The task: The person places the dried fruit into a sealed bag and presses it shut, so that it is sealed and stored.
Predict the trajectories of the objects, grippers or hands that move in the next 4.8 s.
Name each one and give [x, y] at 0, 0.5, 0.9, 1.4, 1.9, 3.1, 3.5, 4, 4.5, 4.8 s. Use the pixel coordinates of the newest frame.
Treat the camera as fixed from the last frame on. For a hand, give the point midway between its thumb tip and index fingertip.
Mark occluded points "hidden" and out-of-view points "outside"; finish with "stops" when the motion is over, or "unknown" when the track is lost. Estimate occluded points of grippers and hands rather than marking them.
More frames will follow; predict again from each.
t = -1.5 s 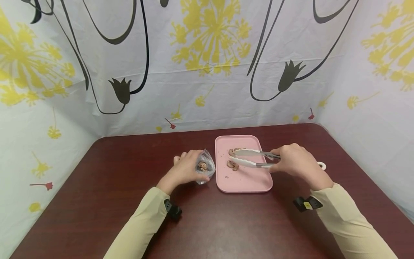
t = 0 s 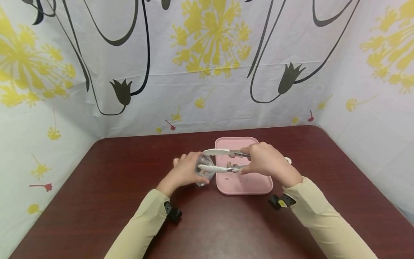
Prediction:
white-tipped metal tongs: [237, 161] [242, 160] [247, 162] [256, 164] [265, 169] [272, 170] [272, 170] [268, 168] [252, 164] [243, 164]
brown cashew: [235, 167] [235, 167] [235, 167] [235, 167] [235, 167] [236, 167] [237, 166] [230, 163] [216, 160] [210, 162]
right hand: [242, 165] [248, 166] [254, 168] [260, 167] [270, 172] [277, 177] [276, 177] [271, 173] [258, 170] [248, 168]

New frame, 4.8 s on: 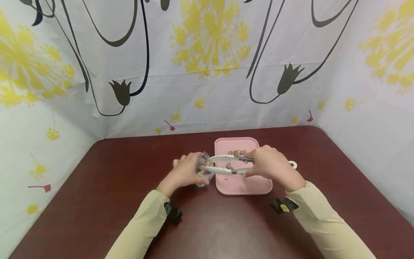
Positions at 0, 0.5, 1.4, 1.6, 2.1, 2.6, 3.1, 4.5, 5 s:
white-tipped metal tongs: [242, 165] [236, 166] [246, 165] [249, 165] [259, 166] [266, 168] [264, 168] [263, 168] [268, 169]
right hand: [247, 168] [240, 167] [250, 170] [253, 171] [263, 170] [270, 173] [267, 173] [267, 173] [272, 174]

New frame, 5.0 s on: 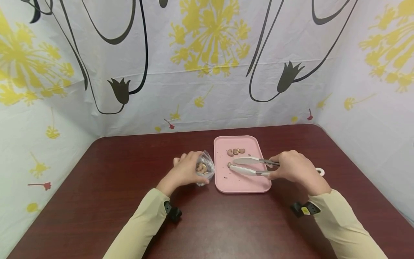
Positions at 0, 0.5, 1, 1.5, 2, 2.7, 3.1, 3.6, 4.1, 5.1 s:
white-tipped metal tongs: [267, 168] [268, 168] [266, 166] [253, 163] [239, 162] [245, 161] [252, 160] [261, 156] [267, 155] [279, 153]
brown cashew: [230, 165] [230, 165] [227, 163] [213, 159] [202, 161] hidden hidden hidden hidden hidden
right hand: [271, 172] [271, 173] [269, 171] [256, 167] [243, 164] [248, 164] [256, 164] [264, 161] [269, 161] [283, 159]

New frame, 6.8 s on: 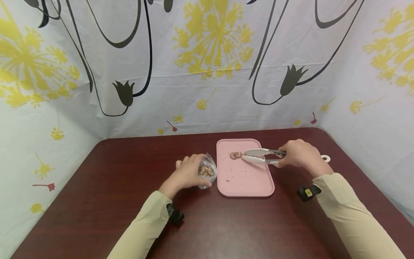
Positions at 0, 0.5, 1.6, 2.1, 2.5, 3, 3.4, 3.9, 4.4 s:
white-tipped metal tongs: [278, 157] [277, 157] [272, 157] [261, 160] [251, 163] [240, 166] [245, 166] [251, 162] [259, 161]
brown cashew: [243, 155] [243, 155] [232, 154] [220, 158] [211, 164] [202, 169] hidden hidden hidden
right hand: [281, 162] [281, 162] [275, 162] [266, 163] [256, 168] [244, 167] [248, 169] [255, 166] [263, 164]

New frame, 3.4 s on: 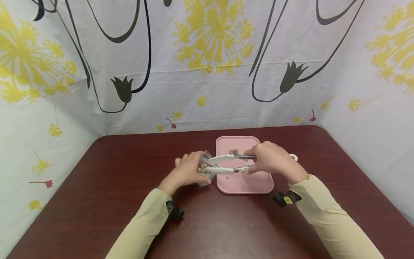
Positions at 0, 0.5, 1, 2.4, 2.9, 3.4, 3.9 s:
white-tipped metal tongs: [245, 163] [251, 160] [259, 159] [274, 155] stops
right hand: [248, 166] [255, 163] [263, 162] [277, 160] stops

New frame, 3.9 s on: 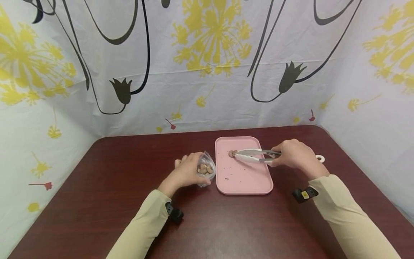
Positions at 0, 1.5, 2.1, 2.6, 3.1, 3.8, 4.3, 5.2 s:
white-tipped metal tongs: [271, 156] [251, 161] [242, 160] [245, 161] [251, 159] [263, 157] [267, 157] [264, 157]
brown cashew: [234, 153] [212, 160] [204, 162] hidden hidden hidden hidden hidden
right hand: [275, 160] [255, 163] [246, 164] [249, 164] [255, 163] [266, 162] [271, 163] [267, 161]

